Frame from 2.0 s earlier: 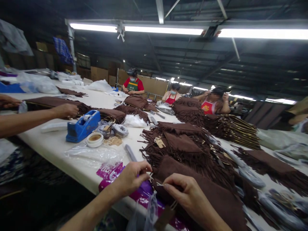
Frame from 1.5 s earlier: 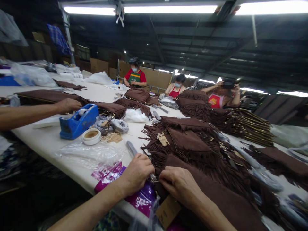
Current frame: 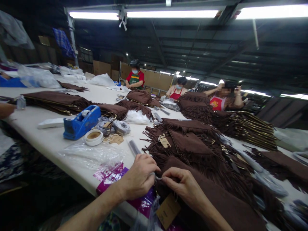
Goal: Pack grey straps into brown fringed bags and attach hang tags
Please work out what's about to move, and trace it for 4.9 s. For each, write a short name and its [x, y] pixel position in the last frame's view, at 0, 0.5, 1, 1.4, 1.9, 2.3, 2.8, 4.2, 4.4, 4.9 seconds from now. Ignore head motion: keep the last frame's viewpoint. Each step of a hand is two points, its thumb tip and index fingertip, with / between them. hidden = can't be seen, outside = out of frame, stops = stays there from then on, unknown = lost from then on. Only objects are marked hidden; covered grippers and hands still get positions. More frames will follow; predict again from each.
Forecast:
kraft paper hang tag with string: [168, 210] [169, 211] [170, 211] [170, 211] [170, 212] [169, 213] [170, 213] [169, 199] stops
left hand: [154, 175]/[161, 177] [159, 175]/[157, 182] [149, 180]/[160, 176] [144, 175]/[151, 177] [146, 174]/[153, 176] [151, 177]/[157, 178] [149, 179]/[161, 175] [159, 176]/[156, 182] [160, 176]/[157, 183] [160, 173]/[155, 180]
right hand: [163, 178]/[163, 185] [163, 177]/[162, 182] [164, 178]/[164, 183] [167, 180]/[167, 187] [167, 183]/[166, 189] [161, 182]/[159, 186] [164, 185]/[158, 183] [159, 168]/[158, 175] [161, 165]/[159, 174] [159, 169]/[157, 177]

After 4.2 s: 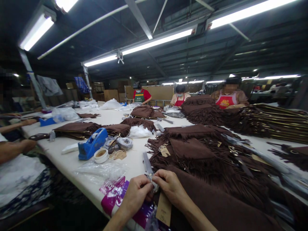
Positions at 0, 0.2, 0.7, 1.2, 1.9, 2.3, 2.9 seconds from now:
kraft paper hang tag with string: [164, 209] [164, 208] [165, 210] [166, 210] [168, 202] hidden hidden
left hand: [153, 185]/[153, 192] [154, 185]/[154, 193] [155, 182]/[152, 191] [155, 182]/[152, 191] [145, 179]/[146, 182] [141, 180]/[141, 181] [152, 180]/[155, 179]
right hand: [154, 177]/[153, 184] [155, 174]/[155, 183] [154, 179]/[153, 186] [155, 178]/[155, 185] [161, 189]/[154, 190] [155, 184]/[153, 183] [154, 184]/[152, 189]

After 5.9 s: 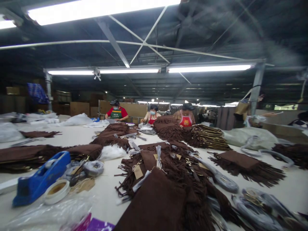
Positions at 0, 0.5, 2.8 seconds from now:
brown fringed bag: hidden [185, 223] [153, 194]

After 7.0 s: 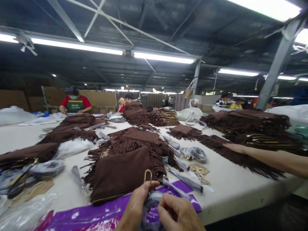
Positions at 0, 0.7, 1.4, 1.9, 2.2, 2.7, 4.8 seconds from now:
brown fringed bag: [123, 173] [123, 173] [123, 173] [123, 173] [123, 173] [128, 171] [117, 169]
plastic-wrapped grey strap coil: [152, 212] [153, 213] [148, 219] [135, 205] [140, 201] [144, 202] [105, 193]
left hand: [146, 182]/[156, 185] [155, 191]/[158, 197] [152, 182]/[151, 194] [137, 172]/[135, 184] [141, 170]/[138, 181] [119, 193]/[121, 187] unknown
right hand: [160, 207]/[162, 220] [158, 204]/[163, 217] [155, 194]/[151, 189] [143, 183]/[142, 181] [147, 176]/[148, 173] [155, 177]/[153, 179] [99, 172]/[102, 180]

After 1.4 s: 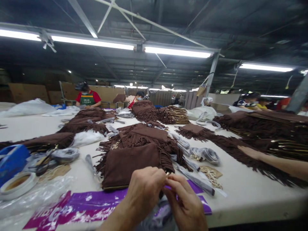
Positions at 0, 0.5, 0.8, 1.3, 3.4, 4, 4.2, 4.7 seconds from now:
brown fringed bag: [132, 165] [132, 165] [132, 165] [137, 164] [126, 161] stops
plastic-wrapped grey strap coil: [160, 212] [147, 197] [153, 195] [155, 197] [117, 182] stops
left hand: [163, 177]/[162, 188] [148, 165]/[145, 176] [152, 164]/[149, 174] [128, 184]/[130, 178] unknown
right hand: [165, 189]/[161, 183] [153, 177]/[152, 175] [157, 170]/[158, 167] [165, 172]/[162, 174] [110, 162]/[113, 170] [113, 163]/[115, 170] [113, 162]/[116, 169] [115, 159]/[115, 165]

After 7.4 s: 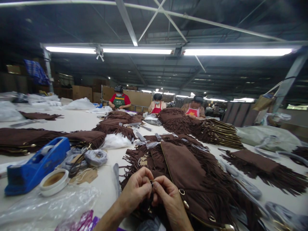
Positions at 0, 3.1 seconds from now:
brown fringed bag: [161, 205] outside
left hand: [153, 185]/[152, 181] outside

